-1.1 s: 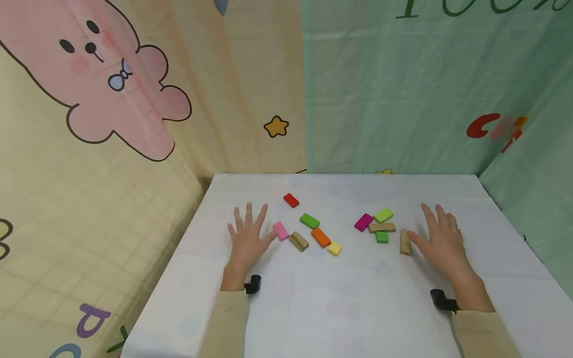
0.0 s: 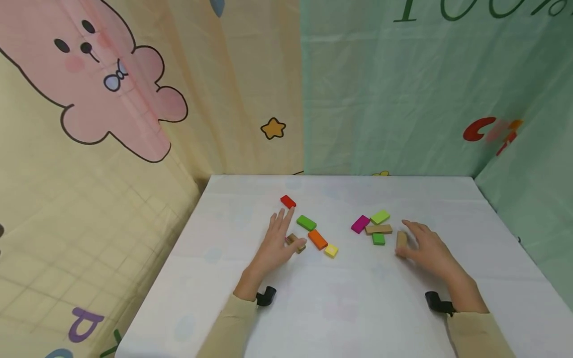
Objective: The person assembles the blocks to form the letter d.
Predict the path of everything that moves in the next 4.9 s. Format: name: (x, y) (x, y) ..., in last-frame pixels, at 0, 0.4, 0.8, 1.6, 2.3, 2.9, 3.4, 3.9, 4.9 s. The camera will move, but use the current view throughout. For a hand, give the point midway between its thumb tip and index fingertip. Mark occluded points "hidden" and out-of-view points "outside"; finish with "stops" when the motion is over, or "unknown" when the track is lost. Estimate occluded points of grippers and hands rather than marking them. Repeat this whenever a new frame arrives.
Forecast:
long plain wooden block: (401, 243) (401, 243) (401, 244) (401, 243) (395, 242) (384, 246) (372, 251) (363, 254) (359, 251)
right hand: (398, 236) (398, 241) (399, 244) (399, 243) (392, 241) (381, 244) (369, 250) (359, 254) (357, 252)

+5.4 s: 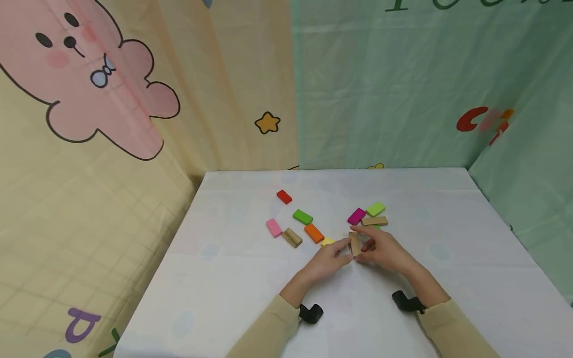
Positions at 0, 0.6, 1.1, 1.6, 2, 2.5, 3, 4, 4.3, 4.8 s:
long plain wooden block: (374, 221) (374, 221) (374, 221) (374, 221) (374, 221) (374, 222) (375, 222) (371, 221) (363, 222) (355, 222)
right hand: (353, 243) (368, 228) (379, 220) (379, 218) (380, 220) (380, 221) (380, 222) (373, 221) (366, 222) (357, 219)

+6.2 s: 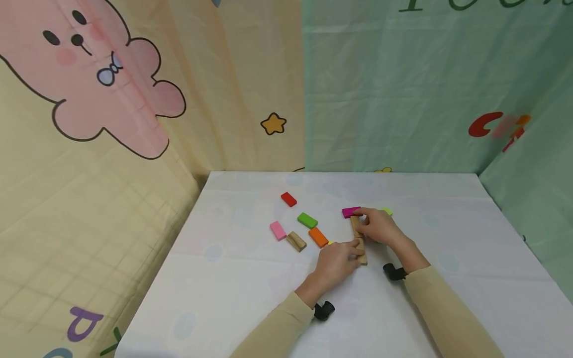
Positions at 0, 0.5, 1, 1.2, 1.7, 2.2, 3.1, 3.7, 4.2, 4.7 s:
right hand: (355, 221) (352, 222) (353, 223) (353, 223) (355, 224) (353, 226) (355, 224) (358, 215) (358, 207) (358, 210)

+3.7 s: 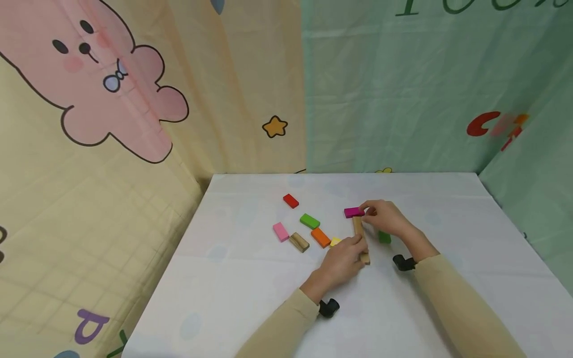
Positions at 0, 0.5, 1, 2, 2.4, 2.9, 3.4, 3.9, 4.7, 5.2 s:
right hand: (360, 215) (359, 207) (360, 210) (358, 213) (359, 212) (356, 209) (360, 203) (360, 201) (355, 199) (354, 203)

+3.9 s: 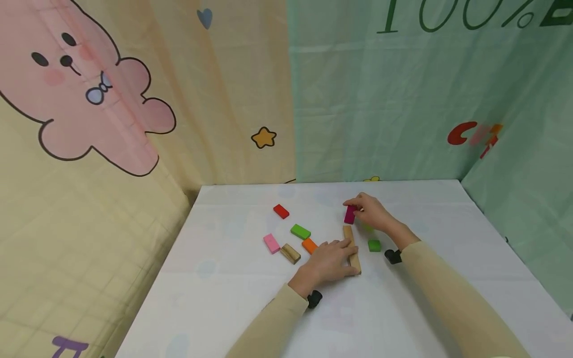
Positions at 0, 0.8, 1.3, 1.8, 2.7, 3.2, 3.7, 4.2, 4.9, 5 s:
right hand: (349, 209) (344, 207) (344, 211) (343, 214) stops

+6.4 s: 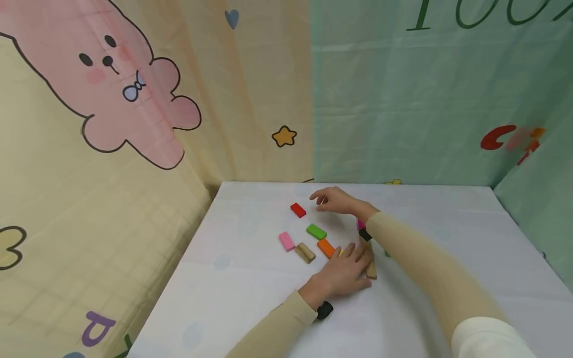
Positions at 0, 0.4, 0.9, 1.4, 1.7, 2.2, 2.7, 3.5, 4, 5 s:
red block: (298, 210) (298, 210) (297, 209) (302, 211) (306, 209) (313, 203) (324, 197) (349, 192) (360, 199) (362, 205)
right hand: (312, 205) (302, 206) (294, 208) (300, 213) (303, 211) (309, 205) (321, 199) (346, 194) (356, 198) (359, 206)

